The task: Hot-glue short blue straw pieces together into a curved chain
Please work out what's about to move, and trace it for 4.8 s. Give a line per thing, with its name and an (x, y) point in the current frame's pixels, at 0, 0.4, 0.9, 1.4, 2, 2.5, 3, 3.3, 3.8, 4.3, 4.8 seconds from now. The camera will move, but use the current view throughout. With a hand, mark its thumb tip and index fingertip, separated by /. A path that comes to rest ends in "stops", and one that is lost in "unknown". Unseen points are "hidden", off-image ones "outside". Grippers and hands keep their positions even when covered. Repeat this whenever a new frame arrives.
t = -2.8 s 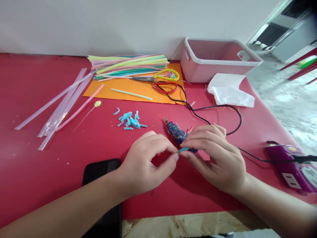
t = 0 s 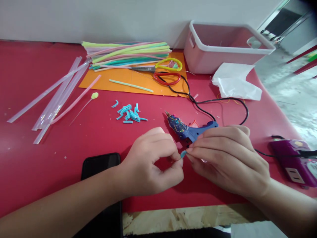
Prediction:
short curved blue straw piece: (183, 154) (180, 150) (189, 147) (189, 146) (181, 136) (161, 114) (163, 117) (169, 122) stops
blue hot glue gun: (184, 130) (184, 130) (184, 130) (184, 130) (184, 130) (185, 132) (226, 142) (216, 148) (215, 150) (212, 150) (211, 150)
left hand: (178, 157)/(174, 170) (172, 155)/(169, 166) (183, 152)/(181, 150) (180, 150)/(179, 146) (173, 142)/(173, 145) (162, 120)/(159, 123) (165, 122)/(161, 126) (168, 128)/(165, 131) (169, 131)/(166, 134) stops
right hand: (190, 151)/(190, 155) (185, 146)/(187, 145) (191, 147)/(196, 149) (192, 147)/(198, 149) (201, 131)/(198, 129) (209, 138)/(188, 128) (208, 136)/(207, 135) (201, 142)/(197, 139) (201, 144)/(196, 142) stops

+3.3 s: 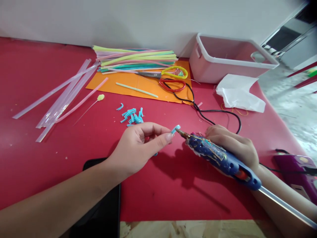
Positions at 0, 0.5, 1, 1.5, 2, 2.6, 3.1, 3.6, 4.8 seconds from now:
blue hot glue gun: (222, 159) (221, 161) (218, 161) (217, 161) (217, 161) (219, 160) (221, 160) (223, 161) (238, 163)
right hand: (206, 151)/(202, 148) (206, 154)/(201, 151) (206, 153)/(200, 150) (205, 152)/(200, 150) (204, 152)/(200, 150) (206, 151)/(201, 150) (208, 154)/(202, 150) (207, 152)/(203, 150) (211, 150)/(212, 151)

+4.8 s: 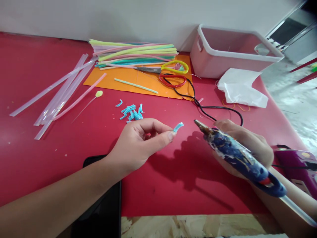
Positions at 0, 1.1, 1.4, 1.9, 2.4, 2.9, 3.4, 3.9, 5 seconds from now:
blue hot glue gun: (240, 159) (225, 159) (227, 160) (226, 158) (228, 159) (233, 160) (224, 161) (224, 161) (226, 158)
right hand: (212, 146)/(213, 147) (210, 149)/(205, 148) (210, 151)/(205, 149) (210, 149)/(205, 148) (209, 149)/(205, 148) (210, 149)/(208, 149) (208, 151)/(202, 149) (209, 151)/(203, 149) (209, 148)/(205, 148)

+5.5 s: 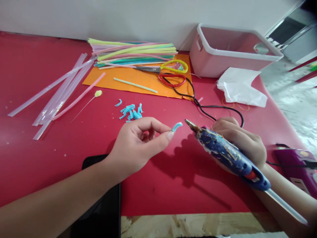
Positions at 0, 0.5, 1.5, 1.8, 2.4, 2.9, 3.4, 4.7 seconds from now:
short curved blue straw piece: (177, 126) (183, 138) (175, 128) (174, 128) (176, 128) (177, 130) (177, 131) (180, 132)
blue hot glue gun: (231, 157) (238, 165) (219, 162) (219, 162) (223, 164) (220, 165) (224, 166) (228, 167)
left hand: (170, 134)/(167, 139) (176, 143)/(175, 153) (167, 136)/(164, 145) (166, 136)/(164, 147) (170, 139)/(166, 144) (169, 140)/(167, 145) (167, 141)/(166, 148) (173, 147)/(167, 148)
right hand: (208, 145)/(210, 146) (214, 151)/(210, 150) (206, 150)/(201, 150) (207, 150)/(201, 150) (210, 150)/(204, 151) stops

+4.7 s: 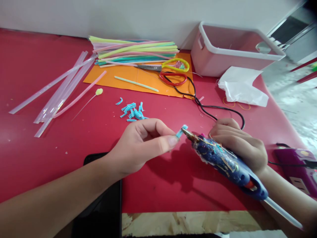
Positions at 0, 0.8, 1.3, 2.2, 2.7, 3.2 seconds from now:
short curved blue straw piece: (182, 130) (179, 129) (179, 130) (181, 130) (179, 132) (191, 149)
blue hot glue gun: (229, 165) (224, 165) (231, 162) (221, 165) (225, 162) hidden
left hand: (174, 145)/(168, 145) (172, 140)/(167, 144) (173, 141)/(168, 145) (174, 140)/(169, 146) (172, 142)/(170, 146) (181, 153)/(181, 158)

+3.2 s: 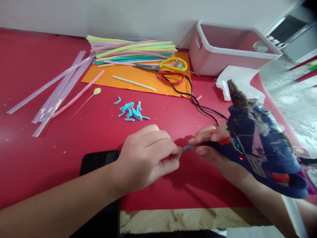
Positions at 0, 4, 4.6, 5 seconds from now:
short curved blue straw piece: (188, 147) (176, 126) (180, 127) (179, 128)
blue hot glue gun: hidden (250, 149) (228, 161) (228, 161)
left hand: (177, 151)/(178, 156) (174, 136)/(170, 141) (175, 136)/(172, 146) (174, 137)/(172, 146)

